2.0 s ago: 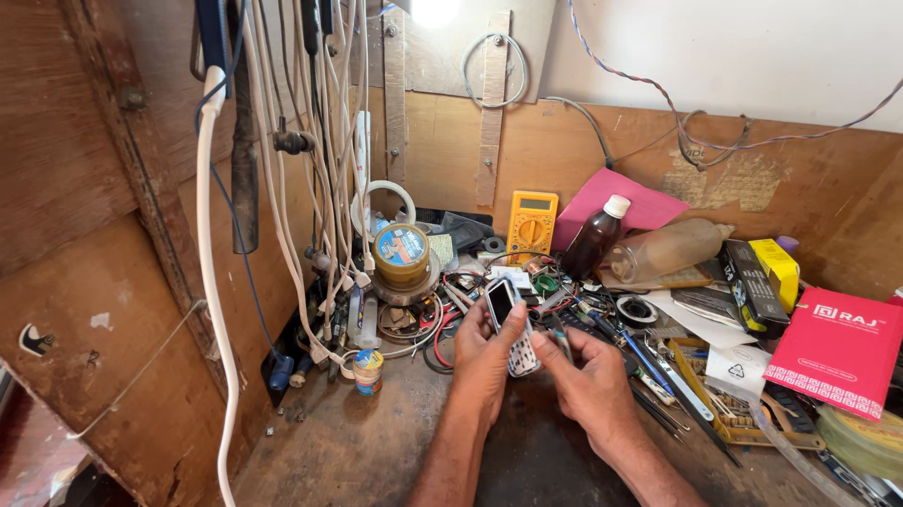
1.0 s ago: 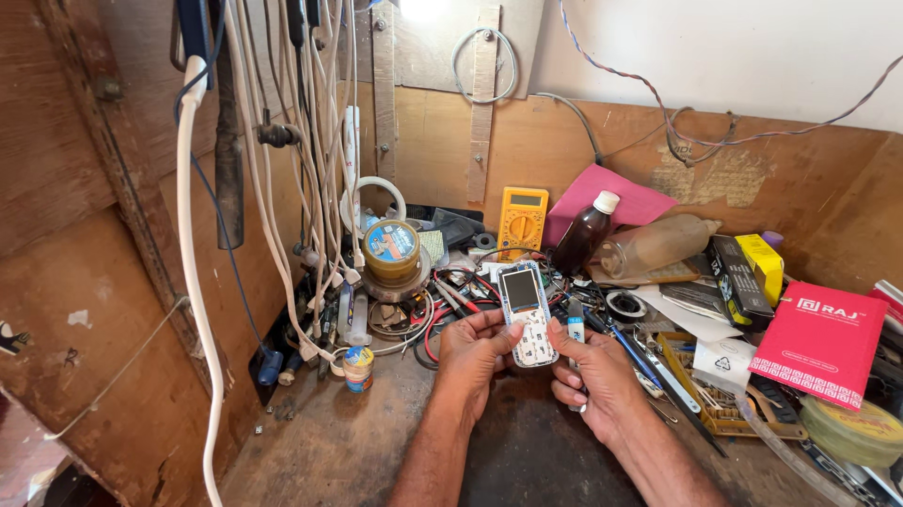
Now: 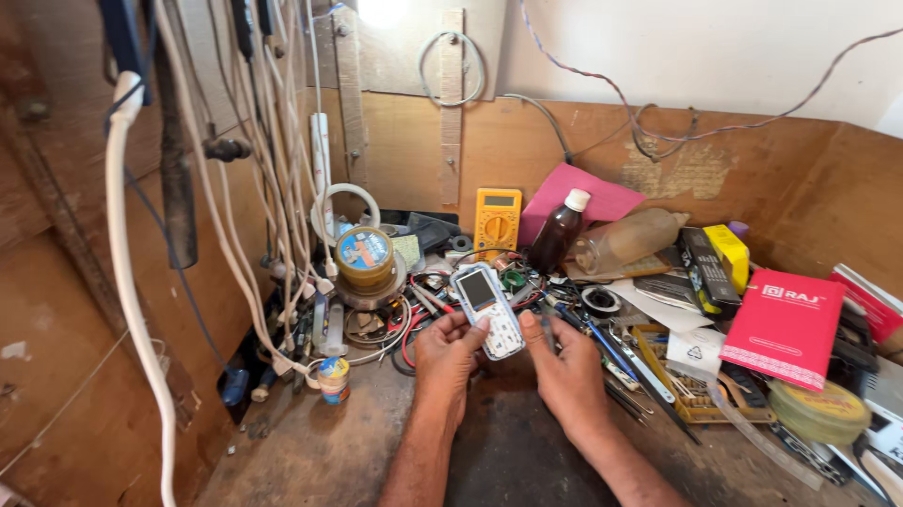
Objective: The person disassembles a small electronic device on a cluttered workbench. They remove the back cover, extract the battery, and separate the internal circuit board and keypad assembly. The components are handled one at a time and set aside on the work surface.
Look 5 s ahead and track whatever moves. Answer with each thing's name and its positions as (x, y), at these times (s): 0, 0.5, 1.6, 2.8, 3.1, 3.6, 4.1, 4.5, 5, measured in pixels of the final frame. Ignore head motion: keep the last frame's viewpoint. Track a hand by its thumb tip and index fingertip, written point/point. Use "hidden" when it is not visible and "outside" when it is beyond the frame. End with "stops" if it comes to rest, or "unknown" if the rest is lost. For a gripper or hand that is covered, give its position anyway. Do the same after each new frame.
phone circuit board with screen and white keypad: (488, 310) (470, 311) (480, 315) (477, 301) (472, 292) (480, 308) stops
light blue phone housing: (488, 310) (470, 311) (480, 315) (477, 301) (472, 292) (480, 308) stops
blue and white utility knife: (550, 338) (542, 323) (539, 364) stops
thin metal screwdriver bit: hidden hidden hidden (647, 252) (552, 319) (564, 315) (512, 307) (509, 330) (509, 329)
left hand: (485, 319)/(483, 312) (471, 320)/(456, 298) (477, 321)/(461, 301) (477, 311)/(455, 290) (470, 302)/(450, 281) (479, 315)/(468, 293) (476, 320)/(460, 297) stops
right hand: (526, 317)/(520, 332) (535, 332)/(544, 300) (627, 345)/(637, 344) (650, 268)/(661, 271) (544, 323)/(549, 311) (531, 333)/(572, 321) (522, 313)/(523, 308) (517, 331)/(529, 333) (519, 337)/(532, 338)

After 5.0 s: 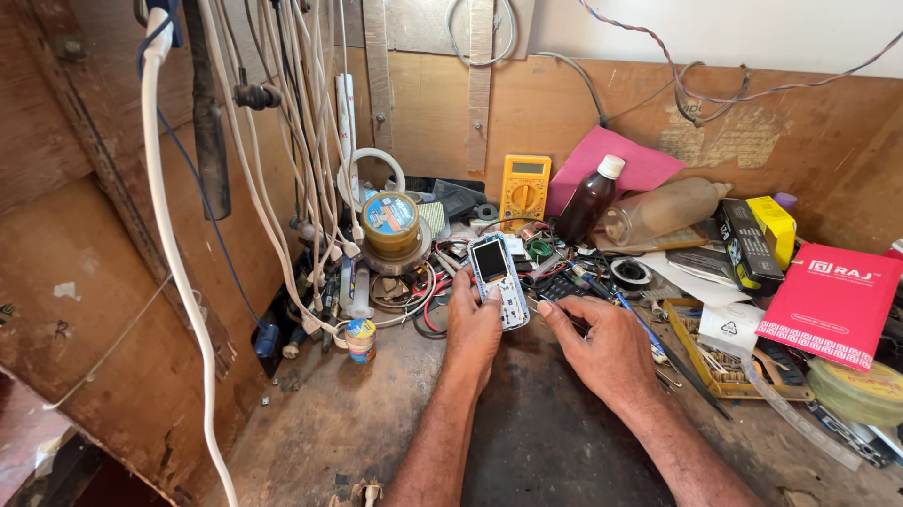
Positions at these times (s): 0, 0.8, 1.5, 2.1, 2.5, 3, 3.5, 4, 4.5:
phone circuit board with screen and white keypad: (498, 282) (497, 281) (499, 282) (501, 283) (508, 282) (513, 284) (517, 286) stops
light blue phone housing: (498, 282) (499, 281) (500, 282) (502, 283) (509, 282) (515, 284) (518, 286) stops
left hand: (496, 287)/(484, 262) (491, 285)/(492, 256) (496, 283)/(501, 254) (527, 303)/(501, 255) (541, 310)/(501, 248) (541, 316)/(502, 249) (548, 321)/(524, 260) (549, 316)/(519, 254) (543, 316)/(505, 252)
right hand: (544, 308)/(557, 310) (539, 313)/(548, 313) (539, 308)/(545, 327) (553, 297)/(561, 297) (548, 298)/(557, 291) (550, 301)/(557, 294) (552, 300)/(558, 295) (551, 302)/(559, 296) (564, 281)/(573, 285)

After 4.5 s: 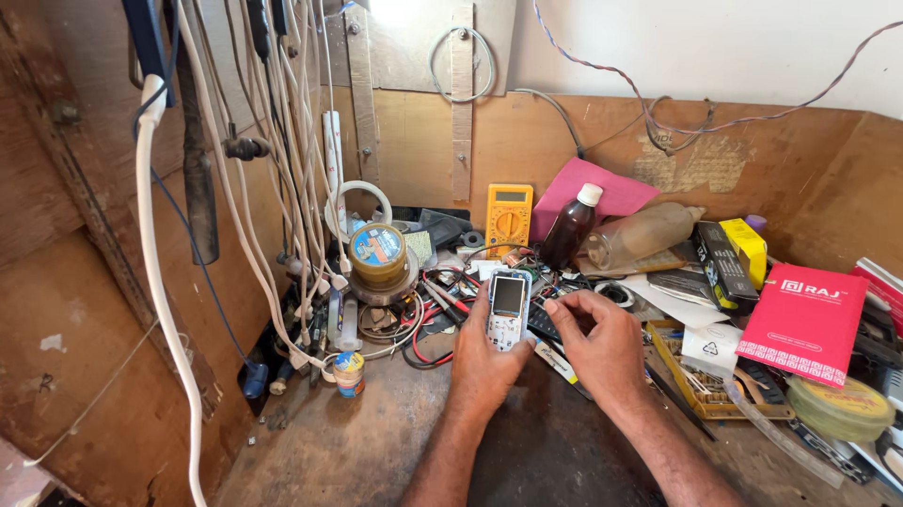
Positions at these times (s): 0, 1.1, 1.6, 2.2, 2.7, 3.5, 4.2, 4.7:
light blue phone housing: (509, 313) (511, 319) (515, 318) (513, 319) (499, 311) (499, 308) (487, 314) (489, 311)
left hand: (530, 340)/(492, 277) (532, 336)/(496, 287) (536, 337)/(526, 300) (536, 334)/(527, 299) (492, 305)/(495, 292) (475, 300)/(492, 284) (478, 304)/(486, 288) (485, 306)/(487, 285)
right hand: (550, 305)/(558, 308) (542, 296)/(555, 302) (547, 299)/(552, 302) (543, 297)/(544, 302) (547, 311)/(548, 323) (531, 326)/(535, 328) (517, 330)/(520, 323) (516, 331)/(521, 324)

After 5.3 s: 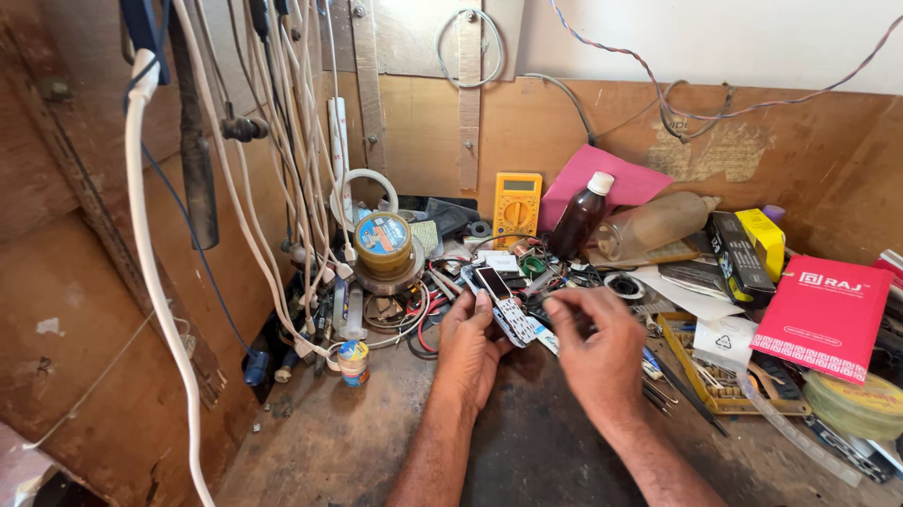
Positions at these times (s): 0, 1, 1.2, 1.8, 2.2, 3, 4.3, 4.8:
phone circuit board with screen and white keypad: (504, 303) (527, 312) (536, 319) (550, 333) (551, 329) (559, 312) (574, 318) (572, 314)
light blue phone housing: (498, 306) (522, 310) (531, 317) (533, 318) (509, 309) (482, 303) (458, 303) (458, 303)
left hand: (482, 290)/(498, 282) (523, 296)/(531, 283) (541, 297)/(536, 281) (545, 306)/(530, 291) (496, 287)/(518, 302) (476, 296)/(465, 266) (564, 326)/(566, 307) (562, 321)/(563, 307)
right hand: (551, 304)/(556, 298) (557, 303)/(560, 290) (549, 304)/(538, 314) (561, 304)/(541, 321) (567, 307)/(546, 314) (576, 297)/(558, 300) (589, 307)/(583, 304) (587, 305)/(578, 309)

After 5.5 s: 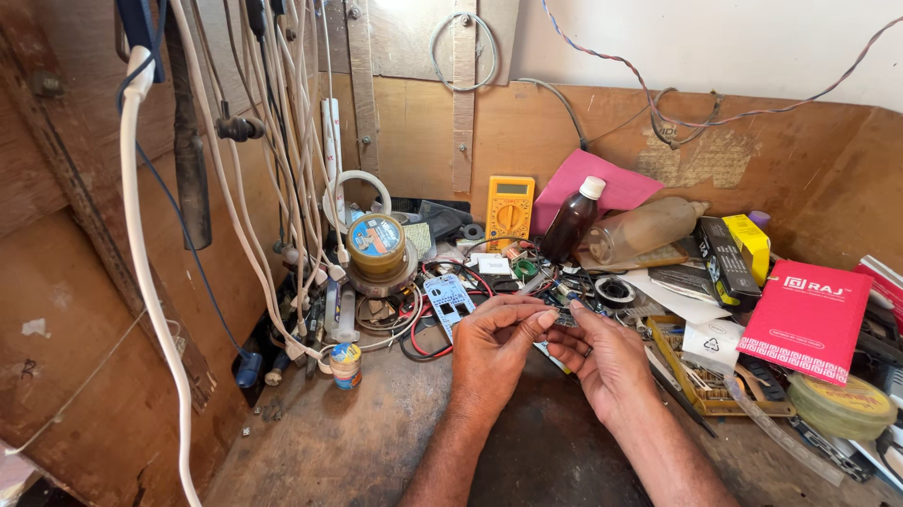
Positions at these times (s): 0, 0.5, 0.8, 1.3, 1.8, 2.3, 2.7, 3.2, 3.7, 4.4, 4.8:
phone circuit board with screen and white keypad: (560, 310) (561, 317) (555, 316) (549, 324) (518, 315) (494, 299) (494, 300) (493, 299) (494, 299) (491, 305) (505, 308)
left hand: (548, 317)/(550, 309) (547, 318)/(548, 299) (525, 309)/(526, 292) (549, 334)/(535, 291) (517, 310)/(524, 291) (485, 299)/(498, 284) (488, 299)/(499, 285) (489, 300)/(499, 286) (490, 299)/(499, 286) (494, 304)/(500, 289) (508, 312)/(512, 297)
right hand: (578, 305)/(567, 313) (581, 306)/(579, 303) (578, 304)/(589, 289) (558, 308)/(567, 293) (552, 303)/(547, 291) (516, 342)/(517, 326) (514, 345)/(513, 330) (511, 345)/(514, 331) (511, 343)/(513, 329) (566, 306)/(569, 301) (673, 371)/(686, 373)

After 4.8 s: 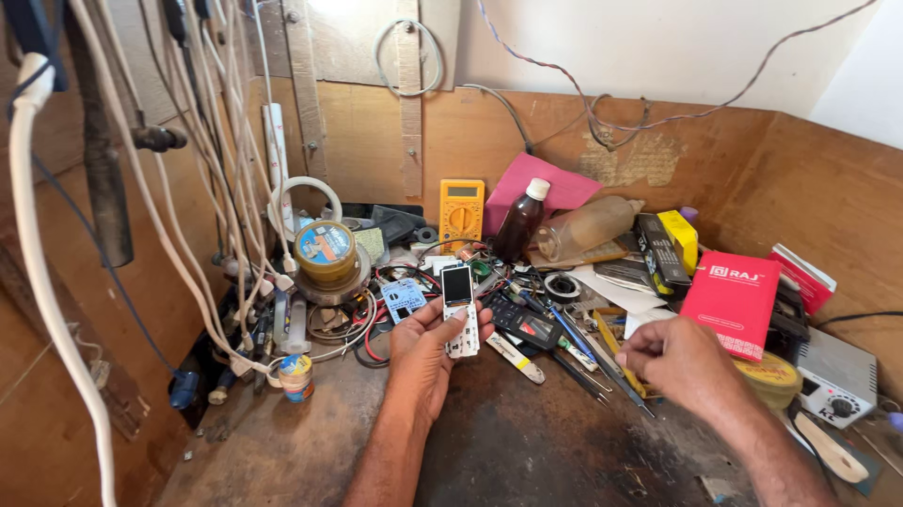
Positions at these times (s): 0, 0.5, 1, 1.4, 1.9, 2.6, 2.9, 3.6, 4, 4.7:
phone circuit board with screen and white keypad: (460, 308) (462, 306) (457, 305) (445, 302) (435, 299) (445, 298) (447, 298) (471, 323) (469, 339) (468, 344)
left hand: (463, 312)/(466, 297) (463, 311)/(462, 293) (463, 311)/(457, 294) (455, 306)/(452, 291) (444, 300)/(441, 293) (454, 295)/(444, 289) (456, 298)/(447, 289) (461, 293)/(473, 308) (475, 326)/(474, 317) (475, 321)/(476, 305)
right hand: (619, 358)/(630, 359) (641, 369)/(650, 367) (603, 325)/(604, 318) (506, 305)/(504, 286) (510, 301)/(506, 294) (499, 311)/(493, 306) (498, 312)/(492, 306) (512, 307)/(508, 308) (521, 295)/(515, 296) (517, 295)/(512, 292)

